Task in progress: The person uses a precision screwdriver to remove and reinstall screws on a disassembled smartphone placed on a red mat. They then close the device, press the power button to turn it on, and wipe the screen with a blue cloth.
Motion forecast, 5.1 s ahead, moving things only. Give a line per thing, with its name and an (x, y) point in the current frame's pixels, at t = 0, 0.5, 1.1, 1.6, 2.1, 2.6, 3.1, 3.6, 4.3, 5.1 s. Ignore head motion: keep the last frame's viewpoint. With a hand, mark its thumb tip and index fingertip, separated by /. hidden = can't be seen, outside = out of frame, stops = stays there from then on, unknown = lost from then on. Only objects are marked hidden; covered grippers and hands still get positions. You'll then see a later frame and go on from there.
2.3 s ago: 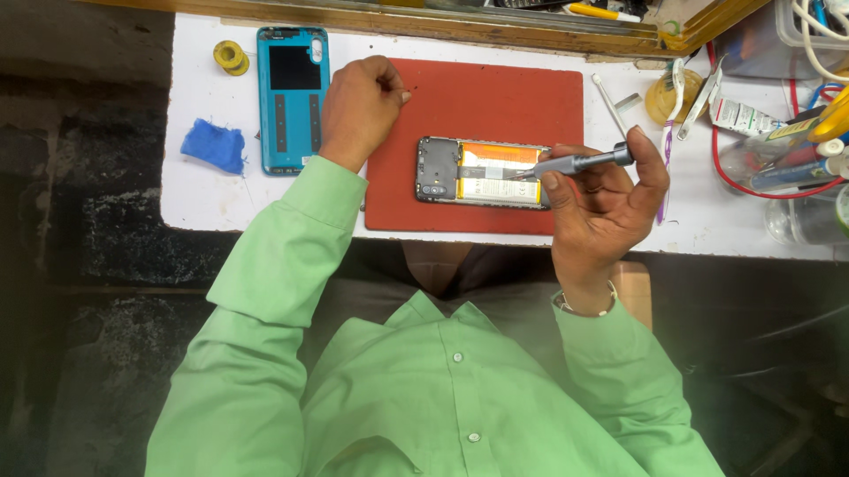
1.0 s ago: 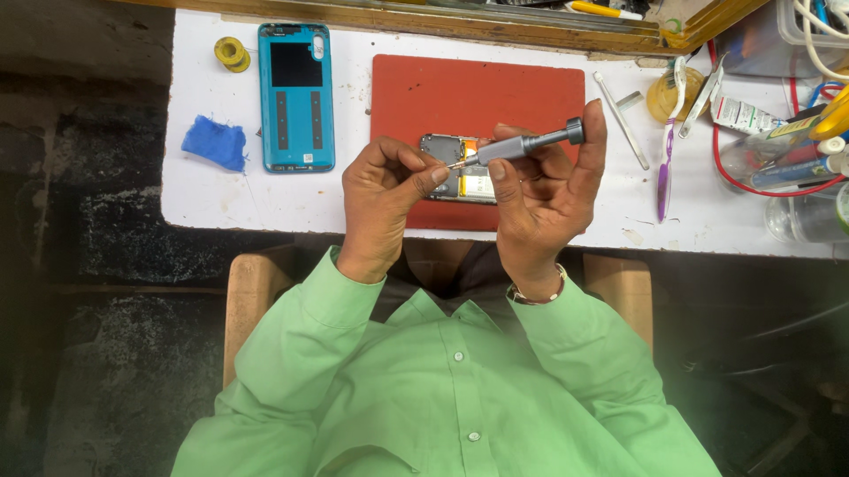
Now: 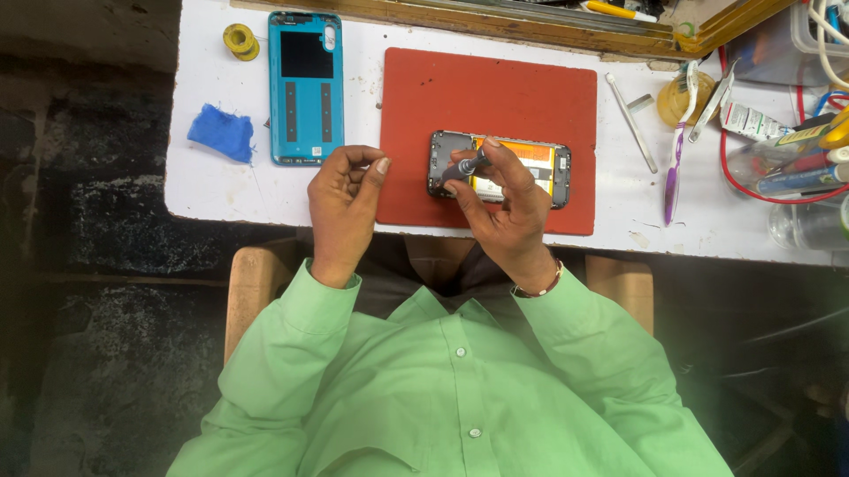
gray precision screwdriver: (460, 170) (456, 171) (450, 166) (446, 168) (441, 169) (474, 164) (557, 168) (543, 158) (526, 154) (474, 146)
left hand: (384, 161)/(382, 159) (385, 162)/(384, 159) (384, 160)/(383, 158) (384, 160)/(383, 158) (383, 162)/(382, 160) (416, 110)/(404, 102) (430, 69)/(414, 76) (433, 170)/(412, 162) (441, 173)/(416, 167) (402, 158)/(389, 153)
right hand: (450, 184)/(488, 141) (444, 187)/(473, 145) (441, 190)/(454, 141) (434, 191)/(446, 144) (435, 186)/(439, 149) (457, 178)/(503, 142) (538, 178)/(617, 151) (534, 169)/(614, 138) (516, 167)/(598, 134) (462, 161)/(502, 109)

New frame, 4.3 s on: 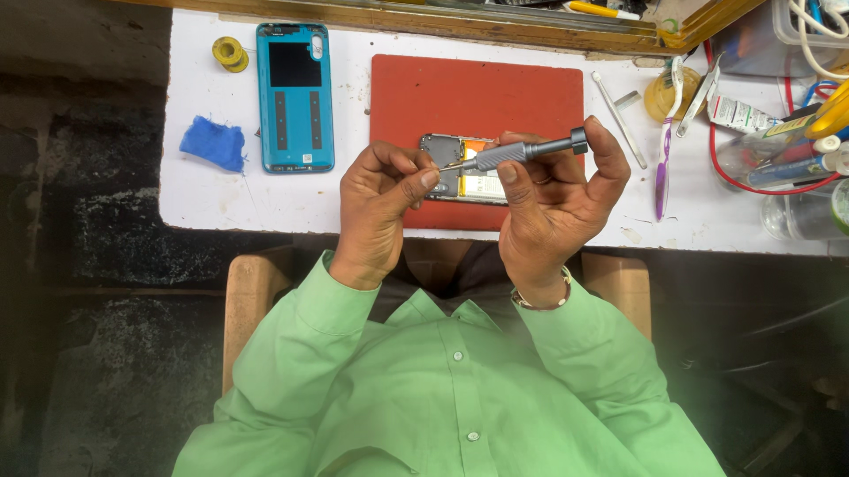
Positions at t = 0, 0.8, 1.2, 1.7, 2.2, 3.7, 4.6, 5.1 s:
gray precision screwdriver: (515, 154) (464, 148) (454, 146) (438, 143) (433, 143) (458, 142) (578, 141) (537, 136)
left hand: (433, 176)/(407, 170) (394, 162)/(381, 158) (394, 163)/(382, 157) (393, 161)/(381, 158) (391, 161)/(380, 159) (405, 122)/(397, 112) (447, 145)/(440, 136) (450, 162)/(434, 140)
right hand: (505, 167)/(585, 132) (453, 163)/(490, 111) (443, 163)/(474, 112) (427, 170)/(443, 116) (429, 164)/(439, 115) (447, 158)/(490, 106) (556, 152)/(653, 124) (516, 151)/(608, 111)

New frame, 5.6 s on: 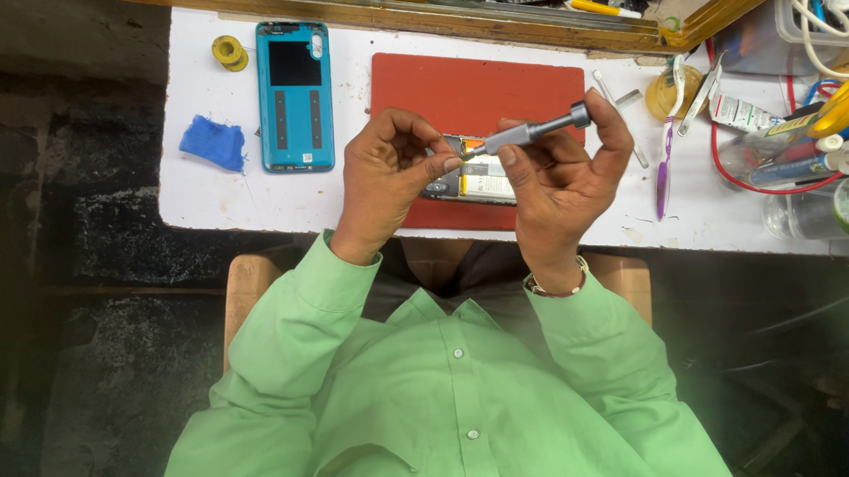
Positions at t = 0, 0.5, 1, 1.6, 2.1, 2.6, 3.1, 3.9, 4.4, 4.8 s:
gray precision screwdriver: (525, 134) (535, 131) (537, 133) (527, 129) (559, 131) (517, 132) (474, 121) (467, 118) (442, 104) (446, 106)
left hand: (453, 156)/(432, 137) (456, 157)/(434, 138) (457, 155)/(436, 135) (457, 163)/(434, 137) (446, 206)/(426, 131) stops
right hand: (508, 147)/(589, 105) (514, 145)/(599, 104) (516, 145)/(600, 111) (510, 142)/(591, 104) (540, 141)/(626, 111) (495, 149)/(575, 109) (460, 137)/(511, 92) (452, 134)/(492, 82) (437, 124)/(452, 62) (431, 128)/(453, 66)

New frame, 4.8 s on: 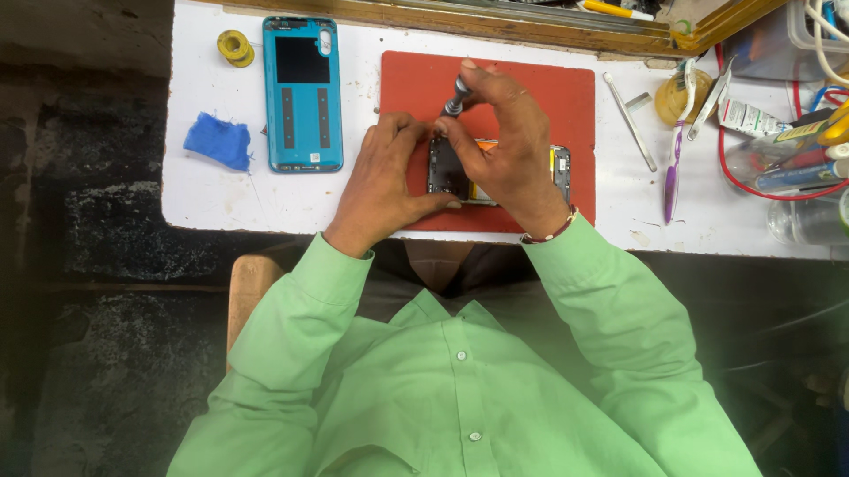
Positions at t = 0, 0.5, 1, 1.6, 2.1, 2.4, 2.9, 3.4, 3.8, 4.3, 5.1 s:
gray precision screwdriver: (454, 106) (447, 108) (445, 109) (436, 113) (568, 90) (602, 130) (553, 148) (538, 157) (530, 161) (542, 150) (536, 147)
left hand: (454, 208)/(430, 129) (454, 208)/(430, 130) (454, 209)/(431, 131) (456, 206)/(433, 139) (456, 210)/(433, 130) (453, 206)/(436, 137) (492, 158)/(488, 138) (467, 144)/(468, 153) (464, 155)/(464, 164) (455, 150)/(456, 149) (456, 147)/(456, 147)
right hand: (438, 128)/(463, 67) (442, 127)/(459, 72) (435, 128)/(452, 63) (431, 129)/(436, 82) (541, 101)/(629, 64) (597, 127)/(663, 101) (546, 153)/(607, 108) (524, 163)/(588, 118) (513, 165)/(576, 117) (530, 155)/(596, 116) (519, 154)/(584, 111)

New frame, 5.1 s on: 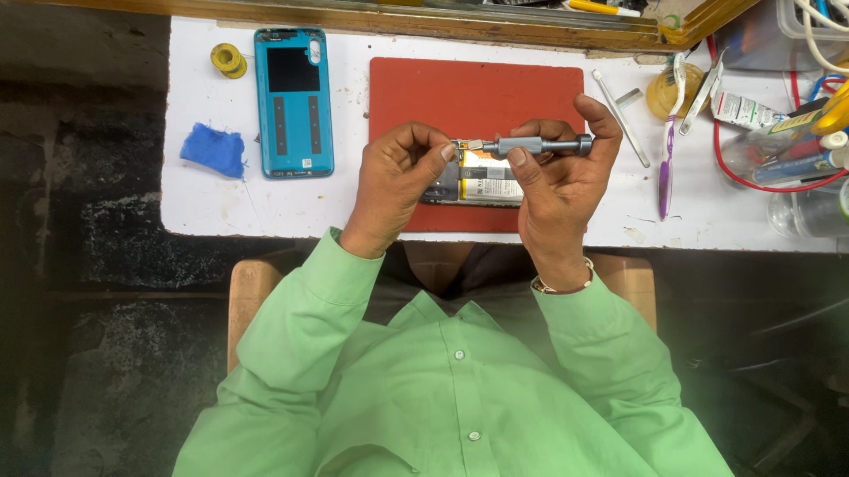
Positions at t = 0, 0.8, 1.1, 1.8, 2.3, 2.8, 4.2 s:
gray precision screwdriver: (528, 146) (532, 134) (531, 133) (497, 110) (466, 112) (455, 112) (439, 109)
left hand: (450, 149)/(450, 149) (449, 145)/(454, 150) (446, 143)/(454, 151) (444, 211)/(436, 174) stops
right hand: (511, 154)/(575, 109) (514, 144)/(599, 118) (510, 146)/(596, 118) (482, 127)/(541, 79) (459, 130)/(496, 76) (449, 130)/(477, 74) (443, 127)/(444, 81)

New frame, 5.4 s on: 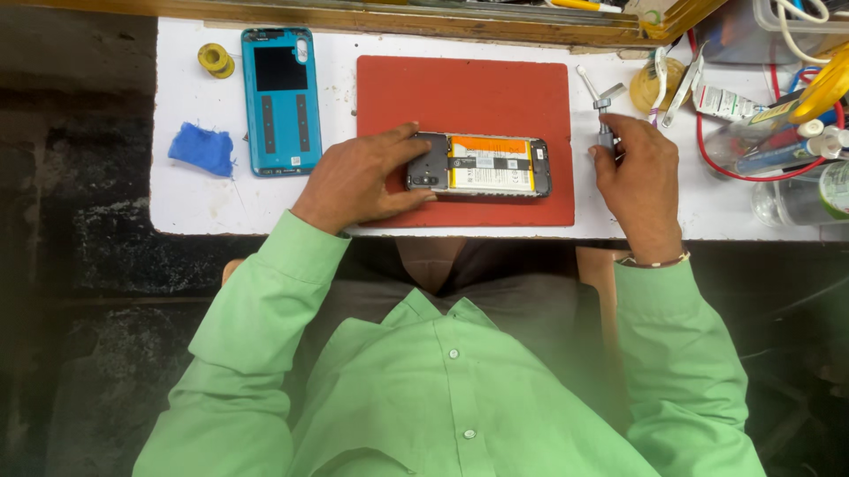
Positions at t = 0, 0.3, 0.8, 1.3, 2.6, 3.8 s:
gray precision screwdriver: (606, 138) (602, 123) (589, 151) stops
opened smartphone with exposed battery: (479, 164) (475, 166) (475, 163) (484, 132) (490, 126) (490, 127)
left hand: (426, 197)/(421, 146) (421, 148)/(415, 130) (417, 200)/(410, 133) (446, 138)/(447, 117) (454, 127)/(454, 107) (455, 127)/(454, 106)
right hand: (591, 148)/(602, 117) (591, 152)/(596, 131) (495, 199)/(491, 150) (511, 136)/(503, 124) (494, 119)/(492, 117) (494, 121)/(492, 115)

